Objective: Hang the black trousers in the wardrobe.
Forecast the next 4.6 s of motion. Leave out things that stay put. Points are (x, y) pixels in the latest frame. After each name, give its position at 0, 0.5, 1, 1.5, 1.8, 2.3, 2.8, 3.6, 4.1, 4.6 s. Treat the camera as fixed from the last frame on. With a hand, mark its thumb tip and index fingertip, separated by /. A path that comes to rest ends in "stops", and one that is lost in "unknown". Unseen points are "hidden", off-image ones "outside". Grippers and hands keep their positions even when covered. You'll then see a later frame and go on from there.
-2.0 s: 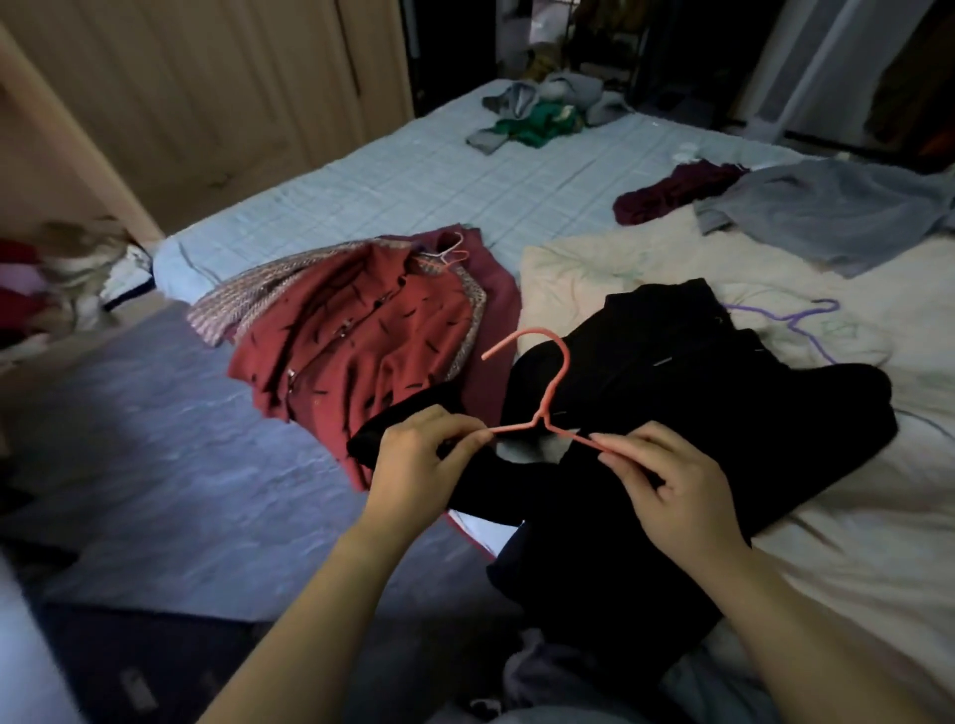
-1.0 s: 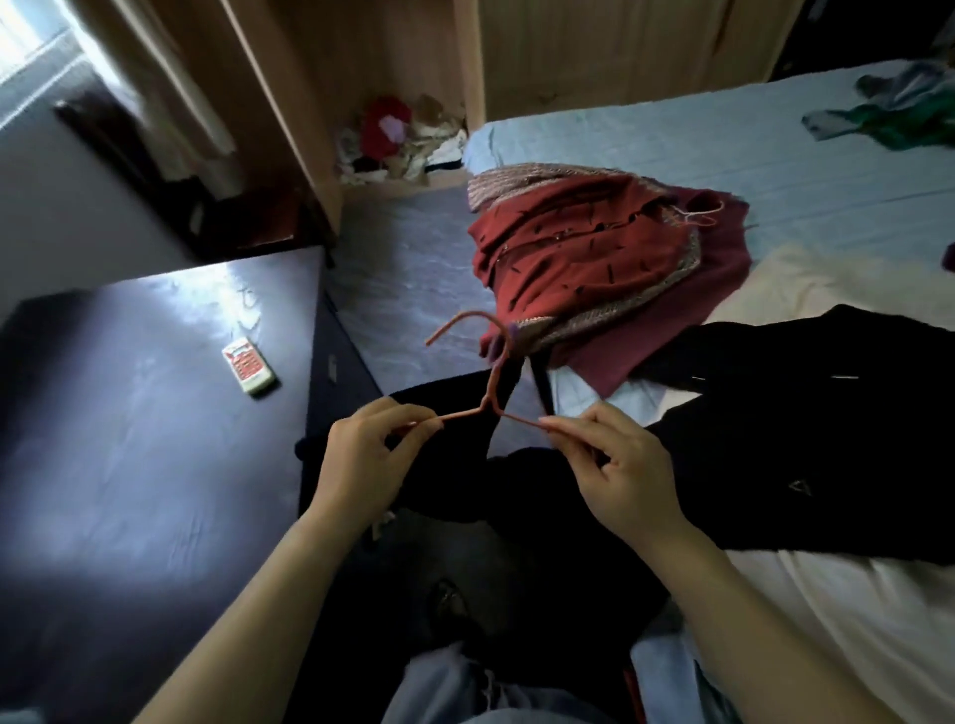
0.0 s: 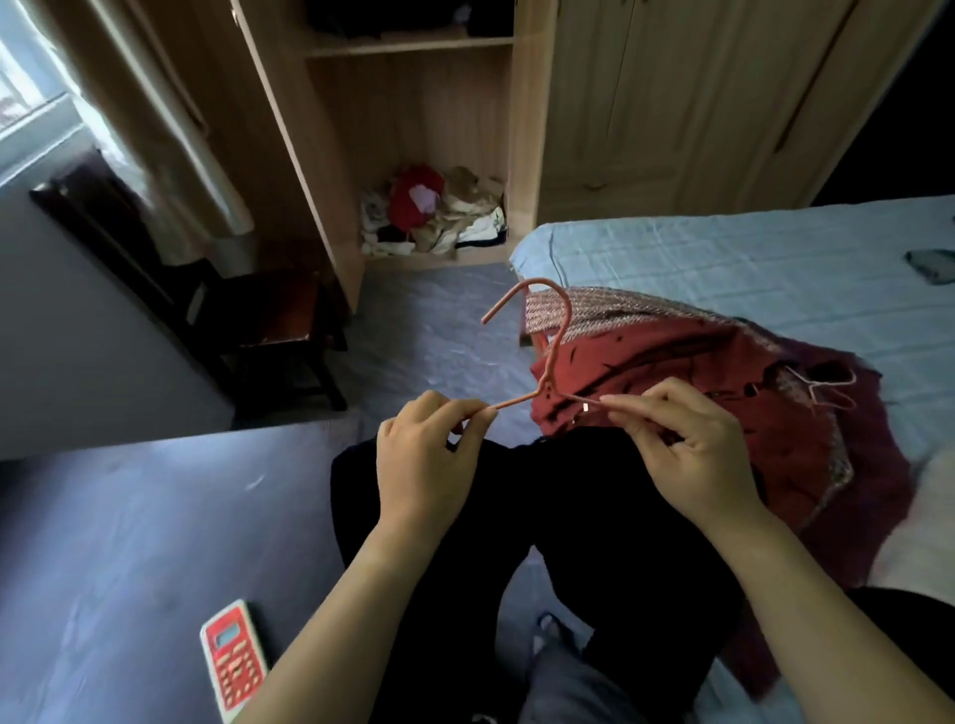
black trousers on an orange hanger: (545, 515) (497, 365) (448, 228) (414, 71) outside outside outside outside stops
left hand: (489, 410)/(483, 411) (444, 186)/(443, 187) (394, 47)/(394, 47) outside outside outside outside outside outside outside
right hand: (616, 409)/(604, 394) (516, 190)/(510, 190) (447, 56)/(443, 52) outside outside outside outside outside outside outside

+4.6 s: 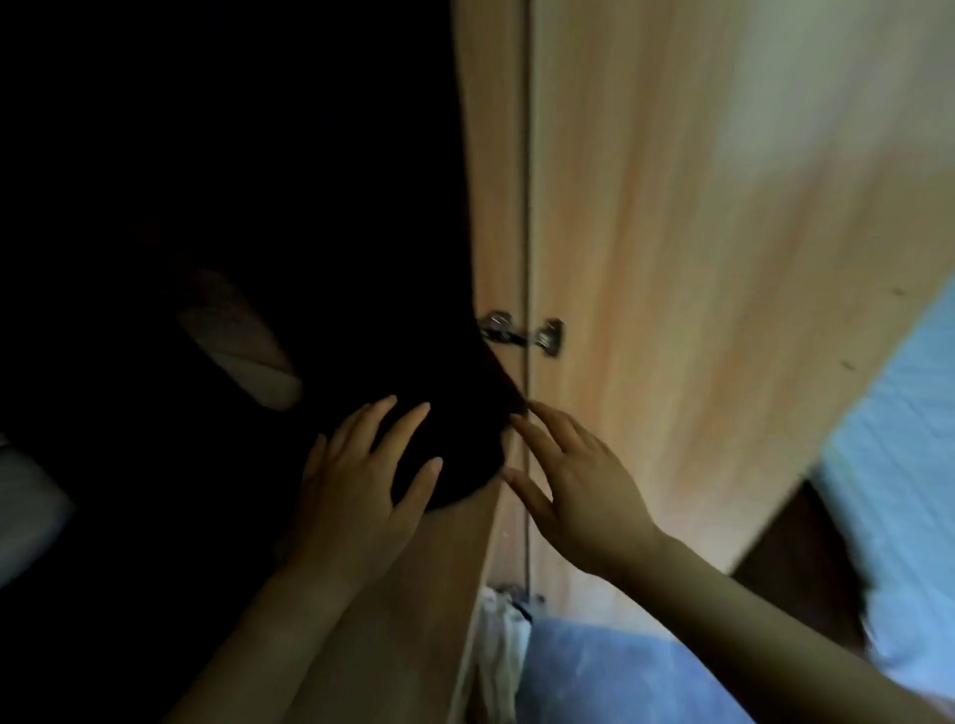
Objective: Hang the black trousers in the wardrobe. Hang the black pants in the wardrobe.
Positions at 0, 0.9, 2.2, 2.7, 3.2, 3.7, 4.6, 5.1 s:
left hand: (435, 455)/(424, 407) outside outside outside outside outside outside unknown
right hand: (504, 465)/(512, 420) outside unknown

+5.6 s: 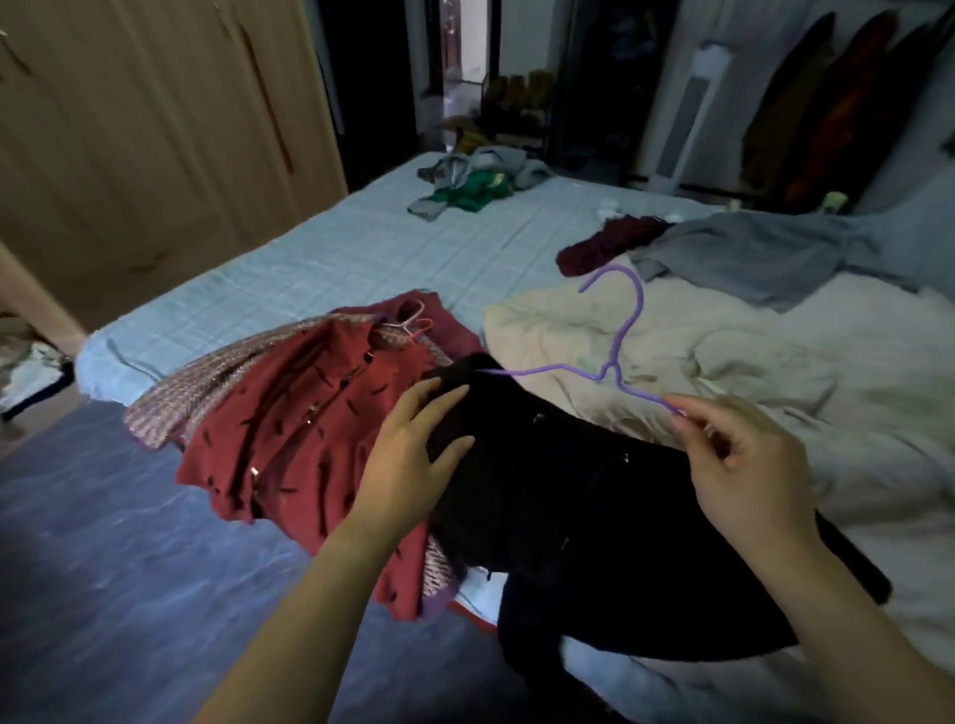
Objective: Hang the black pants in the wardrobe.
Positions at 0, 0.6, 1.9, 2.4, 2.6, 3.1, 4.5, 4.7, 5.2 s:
black drawstring pants on a purple hanger: (619, 530) (574, 510) (599, 483) (717, 391) (770, 440) (784, 477) (328, 529) (206, 583) outside
maroon turtleneck sweater: (433, 321) (433, 321) (474, 364) (473, 340) (495, 332) (495, 332) (495, 332) (495, 332) hidden
left hand: (468, 438)/(466, 389) (459, 466)/(457, 452) (431, 456)/(429, 452) (447, 383)/(446, 371) (542, 387)/(537, 362) (611, 356)/(616, 359) (49, 583)/(35, 591) outside outside
right hand: (674, 419)/(664, 402) (606, 416)/(603, 407) (677, 411)/(674, 400) (884, 324)/(876, 300) outside outside (295, 353)/(280, 339) (126, 394)/(97, 383) outside

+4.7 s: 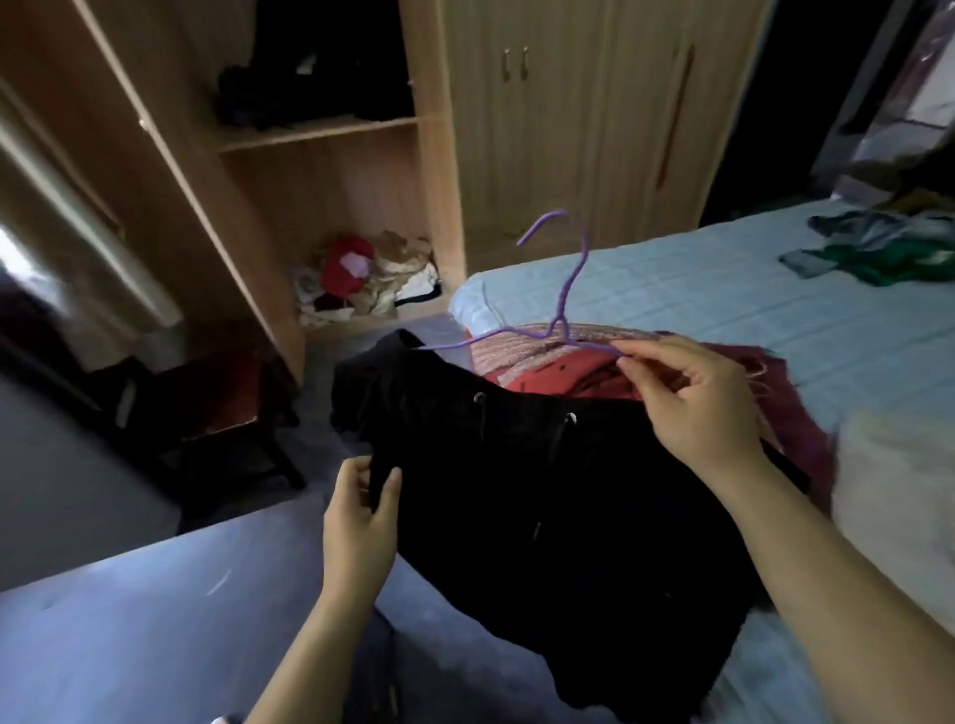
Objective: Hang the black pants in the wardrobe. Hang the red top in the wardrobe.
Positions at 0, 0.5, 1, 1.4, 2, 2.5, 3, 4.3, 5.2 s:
black drawstring pants on a purple hanger: (567, 530) (433, 341) (391, 205) (327, 108) outside outside outside outside outside
left hand: (396, 471)/(391, 473) (321, 316)/(318, 317) (308, 187)/(303, 183) (260, 80)/(257, 81) outside outside outside (307, 16)/(312, 5) (374, 169)/(392, 179)
right hand: (623, 360)/(614, 343) (462, 236)/(455, 226) (387, 130)/(383, 124) (335, 31)/(327, 21) outside outside outside (336, 47)/(349, 41) (371, 178)/(386, 192)

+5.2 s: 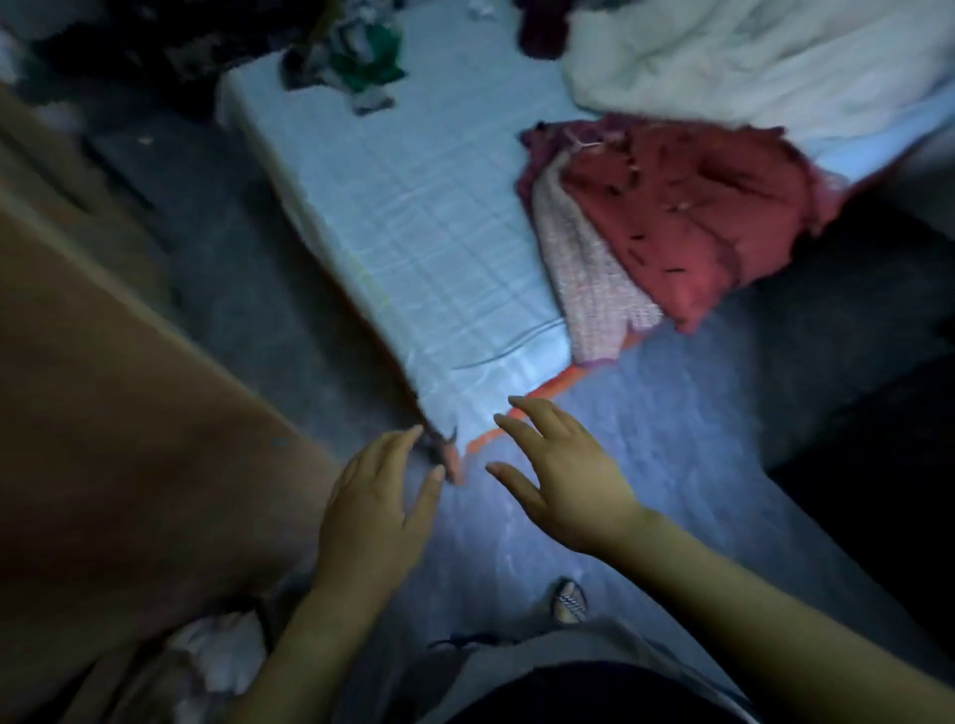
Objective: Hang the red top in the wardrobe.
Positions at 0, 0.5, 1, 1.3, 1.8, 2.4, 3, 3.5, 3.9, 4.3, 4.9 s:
red top with black dashes: (694, 209) (694, 209) (694, 209) (694, 209) (651, 229) (703, 165) (782, 190) (744, 361) (406, 660) hidden hidden
left hand: (438, 470)/(422, 435) (736, 221)/(714, 219) (677, 78)/(663, 81) (642, 92)/(624, 110) (593, 152)/(583, 159) (656, 76)/(655, 83) (778, 140)/(774, 150) (791, 325)/(754, 342) unknown
right hand: (491, 460)/(501, 425) (767, 236)/(767, 239) (732, 68)/(729, 81) (689, 86)/(680, 90) (634, 137)/(624, 133) (686, 68)/(668, 72) (785, 87)/(755, 98) (718, 239)/(674, 248) (40, 357)/outside unknown

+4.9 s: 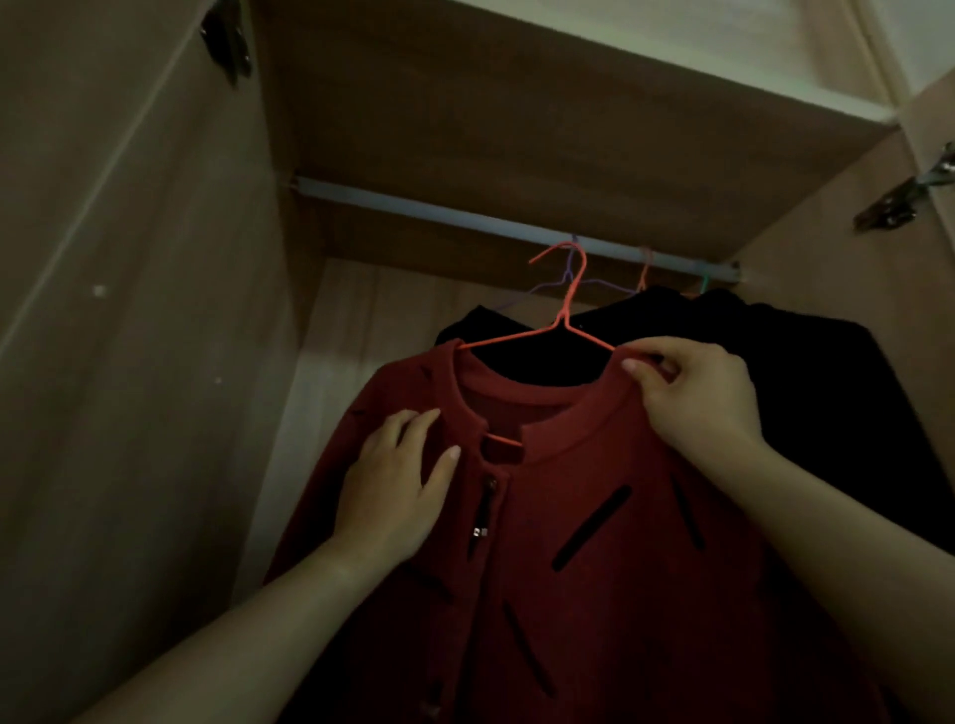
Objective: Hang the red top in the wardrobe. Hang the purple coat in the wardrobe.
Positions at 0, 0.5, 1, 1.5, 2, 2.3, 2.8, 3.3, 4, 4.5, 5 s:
red top with black dashes: (537, 552) (506, 416) (486, 420) (474, 477) (474, 477) (474, 477) hidden hidden hidden hidden hidden
left hand: (454, 446)/(436, 402) (468, 366)/(460, 333) (465, 375)/(454, 344) (463, 507)/(463, 464) outside outside unknown
right hand: (630, 360)/(621, 346) (562, 276)/(560, 269) (521, 290)/(520, 284) (505, 477)/(523, 446) outside unknown

